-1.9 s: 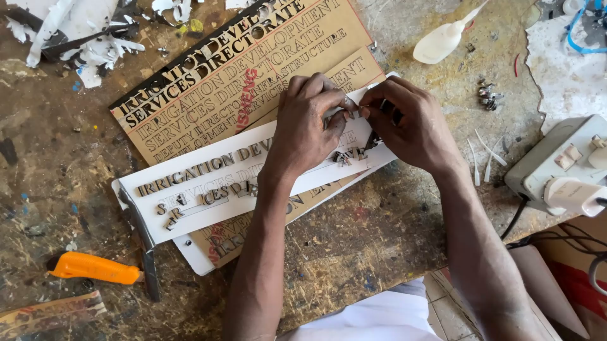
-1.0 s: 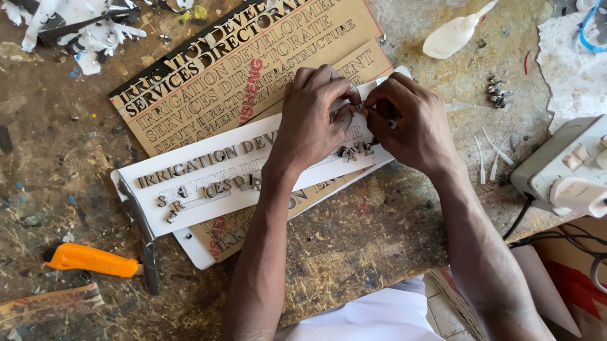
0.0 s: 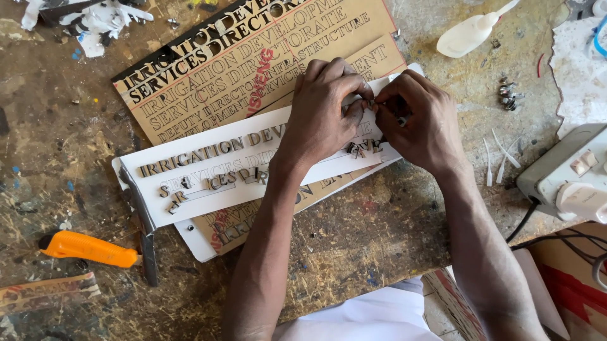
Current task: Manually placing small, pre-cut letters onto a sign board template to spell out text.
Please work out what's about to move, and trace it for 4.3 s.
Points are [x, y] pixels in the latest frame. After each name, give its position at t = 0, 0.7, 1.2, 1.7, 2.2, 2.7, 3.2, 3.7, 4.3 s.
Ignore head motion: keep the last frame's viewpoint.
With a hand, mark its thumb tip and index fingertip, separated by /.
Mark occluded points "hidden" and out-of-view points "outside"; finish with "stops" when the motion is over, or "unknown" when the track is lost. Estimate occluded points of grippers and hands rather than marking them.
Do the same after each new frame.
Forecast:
right hand: [383, 111]/[385, 105] [382, 100]/[386, 100] [388, 95]/[391, 91] [389, 103]/[382, 93] [385, 101]/[382, 93] stops

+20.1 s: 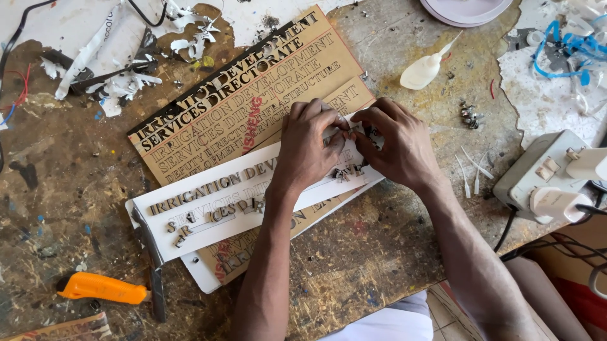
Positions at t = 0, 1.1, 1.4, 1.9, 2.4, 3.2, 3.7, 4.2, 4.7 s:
white plastic glue bottle: [421, 72] [421, 72] [424, 72] [422, 72] [423, 72] [426, 90] [426, 100] [424, 91] [422, 91]
right hand: [353, 133]/[354, 122] [466, 69]/[496, 59] [411, 90]/[444, 50] [406, 91]/[427, 56] [406, 89]/[429, 55] [408, 97]/[428, 82] [406, 105]/[426, 89] [407, 96]/[425, 80] [405, 96]/[422, 79]

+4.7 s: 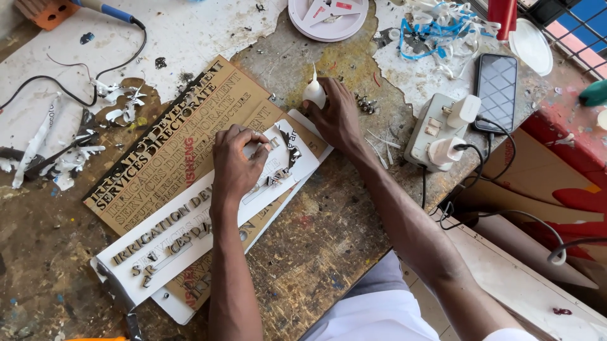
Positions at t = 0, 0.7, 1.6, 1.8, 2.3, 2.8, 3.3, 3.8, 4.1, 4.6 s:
left hand: [263, 150]/[264, 146] [266, 149]/[265, 145] [263, 147]/[266, 143] [264, 147]/[267, 142] [265, 144]/[265, 141] [267, 145]/[264, 141] [267, 145]/[264, 141] [246, 131]/[251, 132] [224, 126]/[230, 123] [200, 125]/[208, 122]
right hand: [303, 101]/[313, 85] [303, 100]/[312, 84] [302, 100]/[317, 95] [304, 102]/[316, 93] [303, 101]/[319, 96] [304, 102]/[316, 93] [305, 102]/[320, 97] [304, 103]/[320, 99] [302, 102]/[314, 94] [301, 102]/[315, 94]

